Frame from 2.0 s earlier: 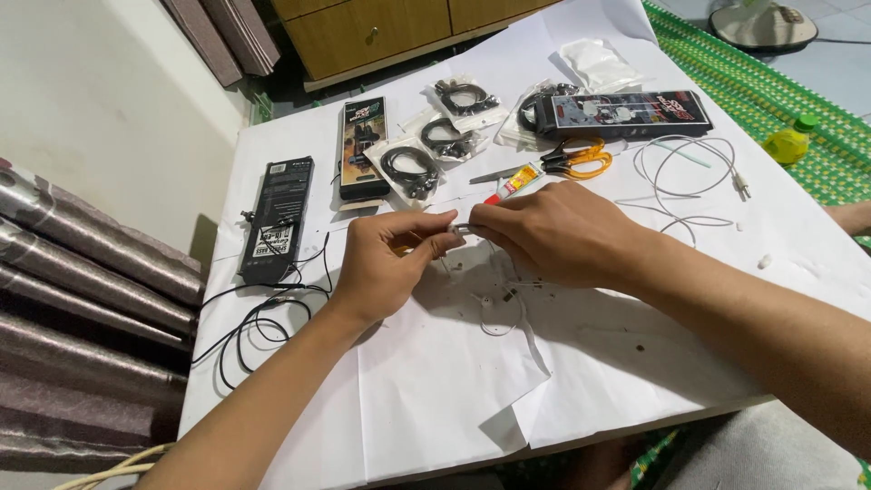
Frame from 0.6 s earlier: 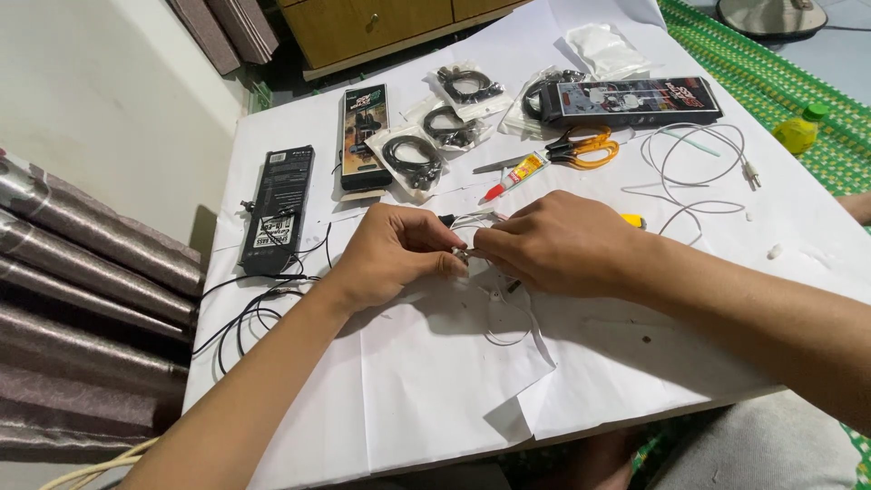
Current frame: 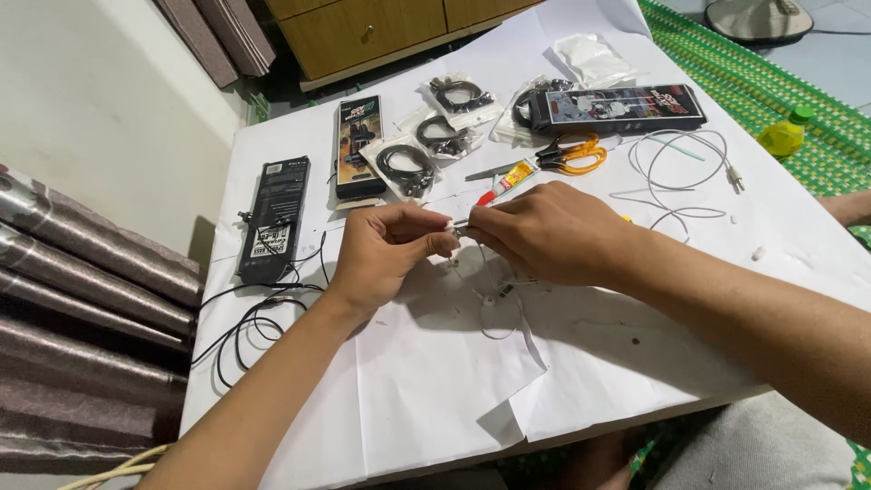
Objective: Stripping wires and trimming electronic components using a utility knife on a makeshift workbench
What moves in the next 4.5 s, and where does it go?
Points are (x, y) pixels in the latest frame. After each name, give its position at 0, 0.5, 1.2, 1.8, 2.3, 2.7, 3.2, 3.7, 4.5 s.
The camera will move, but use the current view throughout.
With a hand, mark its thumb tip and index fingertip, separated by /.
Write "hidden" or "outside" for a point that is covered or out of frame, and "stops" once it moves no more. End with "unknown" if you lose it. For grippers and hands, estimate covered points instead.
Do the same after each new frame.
yellow and black utility knife: (542, 223) (544, 226) (547, 223) (482, 227) (505, 217) (510, 221) (515, 210) (514, 198) (495, 202)
white wired earphones: (453, 231) (455, 229) (463, 229) (467, 233) (460, 226) (457, 223) (441, 218) (429, 207) (434, 218)
left hand: (461, 243)/(450, 220) (465, 236)/(457, 218) (464, 237)/(464, 222) (465, 238)/(469, 225) (466, 233)/(467, 208) (469, 228)/(467, 205) (435, 207)/(440, 195) (442, 212)/(439, 189) (448, 221)/(440, 208)
right hand: (486, 233)/(481, 234) (495, 229)/(492, 233) (501, 238)/(501, 245) (492, 236)/(502, 248) (485, 221)/(496, 231) (480, 225)/(488, 228) (496, 224)/(489, 218) (492, 209)/(484, 198) (491, 217)/(491, 209)

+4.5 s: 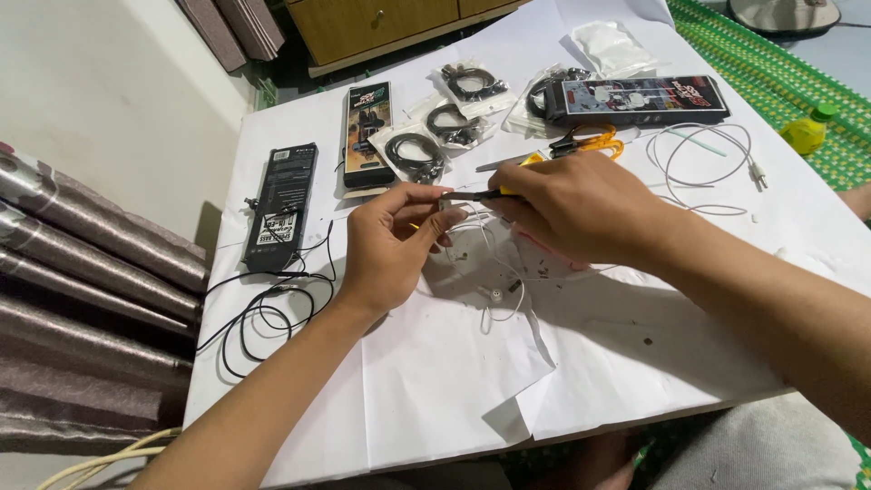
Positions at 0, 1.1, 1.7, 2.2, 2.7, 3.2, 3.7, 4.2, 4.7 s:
yellow and black utility knife: (509, 193) (658, 353) (646, 361) (652, 326) (681, 333) (715, 319) (719, 311) stops
white wired earphones: (445, 208) (600, 321) (608, 322) (608, 296) (623, 306) (596, 293) (590, 293) (585, 292) (595, 305)
left hand: (459, 212)/(452, 198) (597, 336)/(617, 314) (602, 331)/(605, 318) (586, 298)/(602, 294) (617, 305)/(620, 301) (599, 302)/(589, 285) (597, 310)/(597, 289) (573, 289)/(587, 285) (581, 302)/(570, 320)
right hand: (504, 209)/(504, 200) (657, 383)/(672, 373) (662, 412)/(644, 322) (666, 365)/(644, 297) (679, 354)/(662, 295) (689, 329)/(676, 310) (669, 302)/(666, 290) (676, 301)/(676, 285) (671, 302)/(679, 309)

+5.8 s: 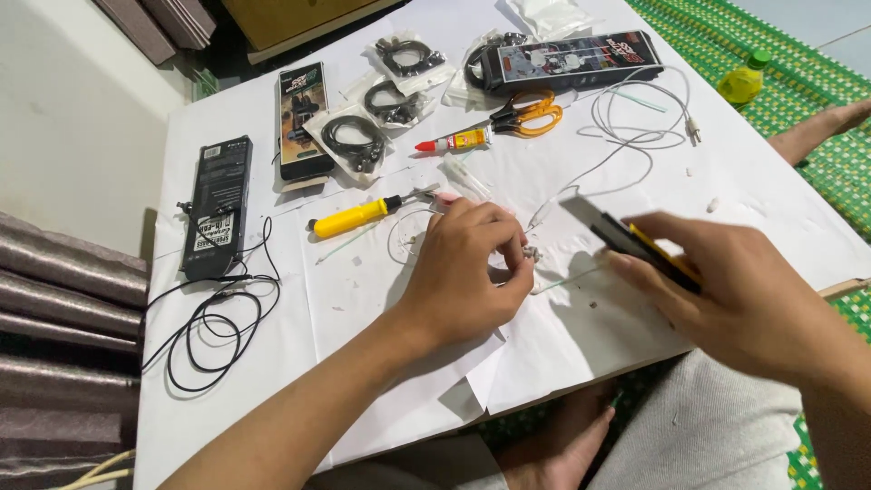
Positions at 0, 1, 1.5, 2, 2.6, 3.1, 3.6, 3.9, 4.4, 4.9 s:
yellow and black utility knife: (656, 256) (581, 274) (563, 273) (554, 273) (547, 270) (536, 258) (567, 278) (566, 279) (573, 285) (575, 284)
left hand: (524, 263)/(509, 275) (542, 267)/(508, 262) (532, 265)/(513, 255) (521, 268)/(520, 250) (509, 247)/(505, 270) (502, 257)/(507, 273) (501, 277)/(510, 279) (523, 288)/(519, 282) (507, 285)/(517, 284) (503, 291)/(515, 289)
right hand: (615, 263)/(615, 266) (599, 303)/(570, 245) (591, 309)/(558, 246) (583, 321)/(555, 256) (578, 328)/(553, 254) (568, 311)/(543, 247) (596, 325)/(569, 243) (591, 325)/(571, 244) (617, 343)/(582, 247) (615, 340)/(583, 249)

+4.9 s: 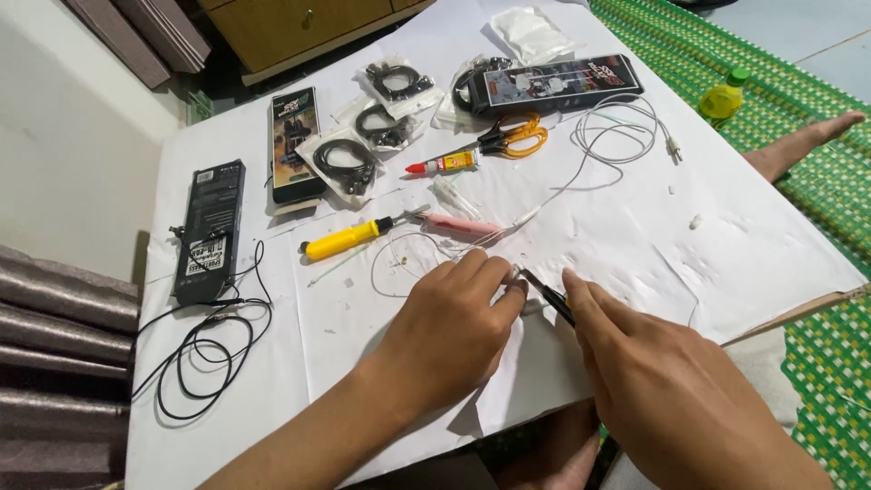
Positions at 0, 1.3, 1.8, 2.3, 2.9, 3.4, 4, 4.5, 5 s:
yellow and black utility knife: (559, 304) (535, 284) (546, 299) (546, 291) (533, 282) (535, 278) (523, 273) stops
white wired earphones: (516, 274) (516, 267) (516, 278) (522, 282) (490, 257) stops
left hand: (489, 312)/(500, 310) (502, 300)/(502, 313) (501, 302)/(500, 316) (501, 316)/(503, 324) (482, 290)/(479, 288) (492, 282)/(488, 282) (495, 291)/(486, 294) (491, 289)/(484, 303) (482, 280)/(486, 311)
right hand: (600, 359)/(566, 269) (576, 339)/(544, 259) (595, 363)/(557, 274) (593, 355)/(557, 270) (545, 322)/(535, 241) (553, 317)/(533, 246) (555, 316)/(529, 244) (559, 315)/(529, 249) (559, 318)/(531, 253)

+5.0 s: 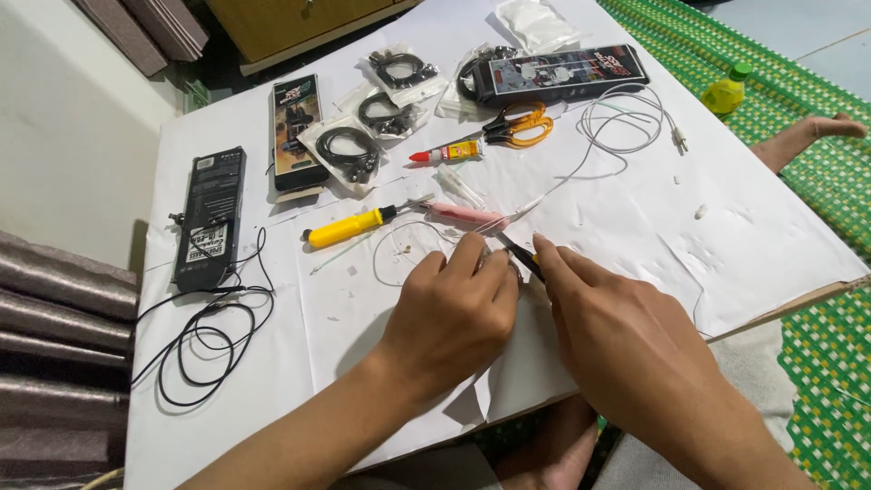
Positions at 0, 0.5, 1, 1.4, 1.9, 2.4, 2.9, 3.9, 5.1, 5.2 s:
yellow and black utility knife: (532, 264) (539, 269) (548, 279) (553, 285) (551, 284) (567, 295) (572, 293) (547, 275) (557, 285) (554, 281)
white wired earphones: (493, 242) (502, 242) (520, 266) (524, 270) (526, 272) (525, 264) (523, 259) stops
left hand: (487, 269)/(490, 300) (493, 275)/(497, 299) (527, 303)/(508, 296) (523, 304)/(506, 308) (525, 307)/(506, 304) (532, 310)/(509, 301) (532, 308)/(510, 297) (518, 303)/(504, 305) (529, 301)/(510, 294) (529, 304)/(513, 292)
right hand: (563, 307)/(535, 242) (574, 312)/(543, 243) (586, 342)/(560, 249) (588, 348)/(570, 254) (587, 347)/(564, 253) (587, 340)/(573, 261) (594, 346)/(579, 268) (572, 337)/(557, 259) (590, 353)/(568, 270) (582, 342)/(565, 264)

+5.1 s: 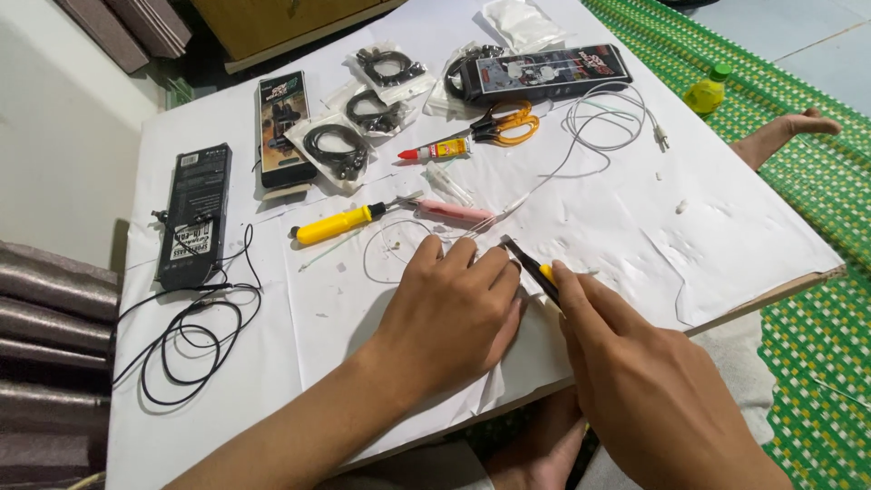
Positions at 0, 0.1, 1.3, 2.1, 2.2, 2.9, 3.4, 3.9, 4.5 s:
yellow and black utility knife: (546, 279) (542, 275) (539, 270) (550, 273) (552, 273) (583, 280) (583, 293) (574, 286) (566, 279)
left hand: (518, 295)/(500, 289) (518, 299)/(502, 287) (519, 296)/(496, 276) (524, 289)/(503, 272) (531, 279)/(502, 283) (527, 297)/(503, 272) (527, 299)/(515, 262) stops
right hand: (578, 346)/(556, 265) (570, 335)/(553, 259) (564, 329)/(549, 256) (571, 327)/(555, 258) (572, 327)/(559, 256) (593, 321)/(584, 254) (594, 340)/(589, 267) (587, 335)/(581, 262) (579, 327)/(574, 256)

